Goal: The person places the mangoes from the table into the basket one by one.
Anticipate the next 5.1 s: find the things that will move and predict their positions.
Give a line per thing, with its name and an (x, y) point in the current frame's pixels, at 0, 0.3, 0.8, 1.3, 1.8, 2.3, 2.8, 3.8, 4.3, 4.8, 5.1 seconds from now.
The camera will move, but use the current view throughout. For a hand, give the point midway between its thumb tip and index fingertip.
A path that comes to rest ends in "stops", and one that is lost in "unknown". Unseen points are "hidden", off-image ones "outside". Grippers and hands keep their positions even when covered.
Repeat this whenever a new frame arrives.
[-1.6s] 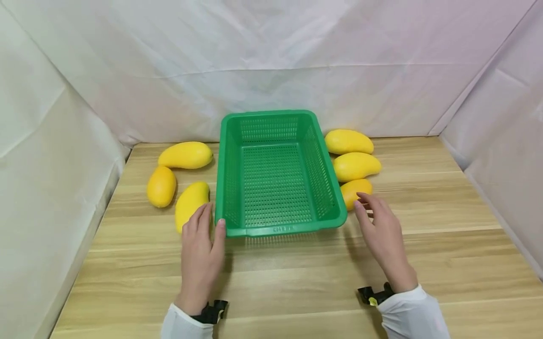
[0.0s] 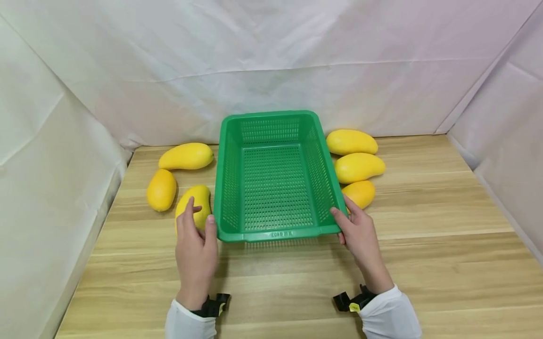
large yellow mango: (193, 211) (193, 211) (194, 211) (194, 212) (194, 211) (195, 212) (184, 207) (166, 179) (176, 166) (206, 147) (226, 134)
left hand: (201, 208) (191, 210) (197, 213) (195, 216) (202, 218) (201, 220) (189, 215) (170, 190) (181, 177) (207, 157) (224, 142)

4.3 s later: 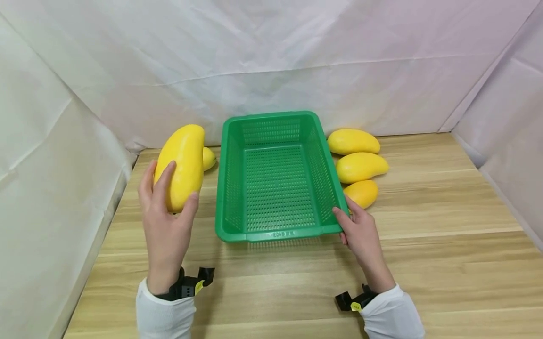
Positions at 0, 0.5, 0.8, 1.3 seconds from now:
large yellow mango: (180, 168) (209, 149) (228, 136) (247, 130)
left hand: (185, 179) (210, 159) (226, 144) (246, 135)

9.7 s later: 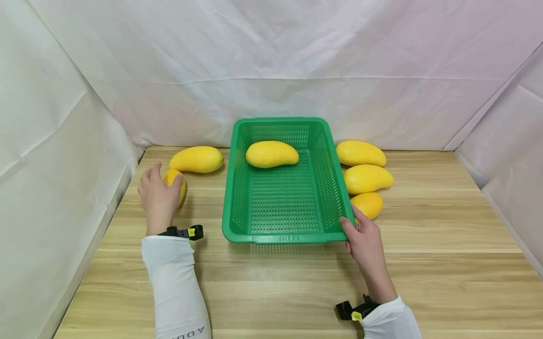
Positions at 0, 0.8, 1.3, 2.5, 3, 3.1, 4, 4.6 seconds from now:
small orange-yellow mango: (172, 188) (173, 188) (172, 188) (182, 145) (194, 136) (197, 132) (238, 127) (267, 141)
left hand: (166, 168) (173, 181) (170, 182) (180, 140) (192, 133) (195, 132) (235, 131) (266, 139)

